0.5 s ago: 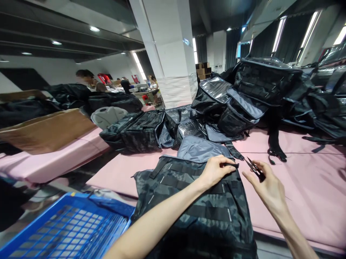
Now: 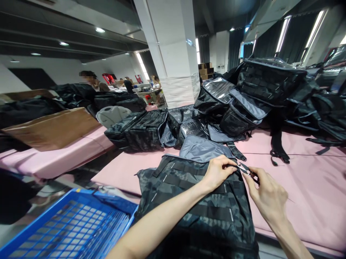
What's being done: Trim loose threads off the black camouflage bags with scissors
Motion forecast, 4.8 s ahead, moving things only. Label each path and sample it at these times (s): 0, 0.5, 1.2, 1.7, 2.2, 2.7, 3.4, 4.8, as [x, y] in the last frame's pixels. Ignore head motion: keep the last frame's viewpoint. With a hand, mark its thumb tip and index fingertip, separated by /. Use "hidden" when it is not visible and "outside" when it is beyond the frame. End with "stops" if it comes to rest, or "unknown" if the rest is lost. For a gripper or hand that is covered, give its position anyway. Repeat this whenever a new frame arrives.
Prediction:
black camouflage bag with grey lining: [199, 212] [198, 212] [201, 213] [201, 213] [198, 214] [201, 213] [201, 215] [198, 229]
small black thread scissors: [248, 171] [248, 172] [248, 172] [259, 174] [252, 177] [254, 180] [249, 171] [253, 190]
left hand: [235, 169]/[238, 166] [234, 168]/[237, 166] [235, 168]/[237, 166] [236, 169]/[237, 169] [236, 169]/[238, 170] [236, 172]/[237, 173] [237, 168]/[240, 169] [235, 190]/[235, 187]
right hand: [248, 173]/[251, 170] [246, 173]/[250, 170] [246, 173]/[250, 170] [256, 174]/[257, 172] [253, 178]/[254, 174] [249, 179]/[251, 178] [249, 174]/[250, 169] [244, 190]/[250, 184]

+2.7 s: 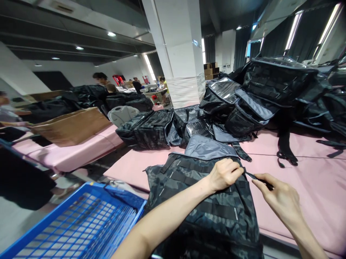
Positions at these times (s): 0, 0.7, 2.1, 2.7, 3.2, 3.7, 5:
black camouflage bag with grey lining: [205, 210] [205, 212] [201, 225] [203, 225] [207, 225] [184, 215] [168, 208]
small black thread scissors: [259, 180] [254, 171] [258, 190] [250, 188] hidden hidden [164, 166]
left hand: [241, 171]/[242, 173] [242, 168]/[245, 169] [239, 189]/[240, 186] [239, 189]/[239, 185] [253, 214]/[252, 183] [162, 174]/[166, 166] [160, 174]/[163, 169]
right hand: [255, 179]/[256, 178] [254, 173]/[255, 169] [249, 189]/[255, 184] [252, 192]/[250, 189] unknown

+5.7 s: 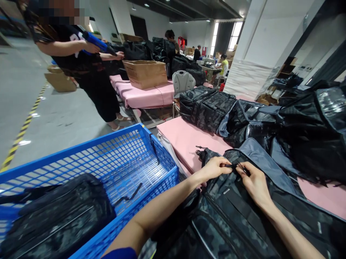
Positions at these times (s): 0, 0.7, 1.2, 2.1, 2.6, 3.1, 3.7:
small black thread scissors: [244, 170] [264, 167] [267, 170] [266, 176] [280, 181] [264, 175] [248, 169]
left hand: [231, 172]/[231, 170] [250, 164]/[252, 161] [251, 164]/[253, 161] [255, 164]/[256, 162] [250, 160]/[251, 157] [231, 159]/[236, 161] [231, 168]/[232, 168]
right hand: [238, 170]/[237, 170] [256, 168]/[262, 161] [265, 166]/[266, 164] [265, 165]/[260, 169] [280, 171]/[273, 171] unknown

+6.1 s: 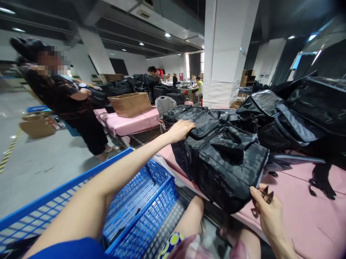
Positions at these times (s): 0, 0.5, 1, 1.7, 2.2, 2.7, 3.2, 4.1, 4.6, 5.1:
black camouflage bag with grey lining: [219, 158] [219, 157] [219, 155] [221, 153] [218, 149] [225, 163] [218, 164] [219, 168] [217, 168] [216, 165]
small black thread scissors: [265, 196] [268, 197] [270, 189] [246, 167] [269, 169] [263, 188] [268, 154] [274, 146] [263, 168] [262, 164]
left hand: [186, 132]/[196, 129] [251, 176]/[250, 168] [236, 158]/[237, 162] [238, 161]/[238, 164] [267, 150]/[270, 150] [244, 139]/[243, 139] [247, 141]/[243, 140] [241, 163]/[238, 157] [233, 186]/[234, 174] [233, 186]/[233, 173]
right hand: [251, 190]/[256, 194] [252, 190]/[254, 193] [255, 187]/[261, 176] [250, 169]/[251, 166] [256, 163]/[259, 167] [249, 182]/[249, 187] [265, 154]/[268, 152] [274, 149]/[273, 148] [268, 171]/[265, 168] [266, 168]/[264, 165]

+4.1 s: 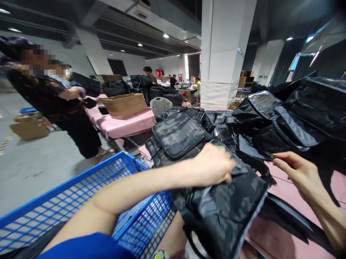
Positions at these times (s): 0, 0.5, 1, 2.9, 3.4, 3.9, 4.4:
black camouflage bag with grey lining: [205, 183] [204, 182] [204, 179] [225, 166] [257, 199] [271, 257] [265, 257]
small black thread scissors: [271, 157] [258, 184] [257, 178] [222, 196] outside hidden hidden
left hand: [232, 178]/[229, 169] [222, 207]/[224, 190] [222, 206]/[223, 189] [201, 148]/[188, 164] [202, 169]/[204, 181] outside outside
right hand: [271, 161]/[269, 159] [263, 188]/[261, 182] [261, 185]/[259, 179] [231, 187]/[212, 177] [232, 252]/[220, 235] outside unknown

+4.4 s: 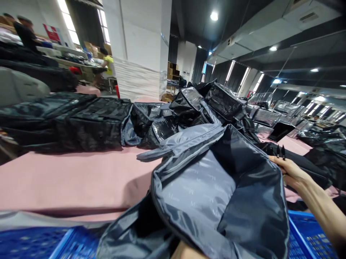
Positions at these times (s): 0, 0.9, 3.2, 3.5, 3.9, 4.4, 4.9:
black camouflage bag with grey lining: [214, 198] [204, 185] [196, 172] [199, 176] [197, 181] [195, 182] [192, 182]
small black thread scissors: [281, 154] [275, 174] [213, 131] [211, 132] [210, 132] [209, 133] [205, 137]
left hand: [227, 251]/[227, 256] [256, 172]/[261, 168] [177, 130]/[179, 126] [192, 132]/[189, 134] [196, 138]/[192, 138] [196, 137]/[195, 138] [197, 143]/[190, 138]
right hand: [272, 154]/[267, 160] [264, 179]/[264, 179] [208, 137]/[211, 140] [205, 142]/[207, 141] [205, 140]/[207, 141] [205, 143]/[206, 144] [212, 138]/[209, 134]

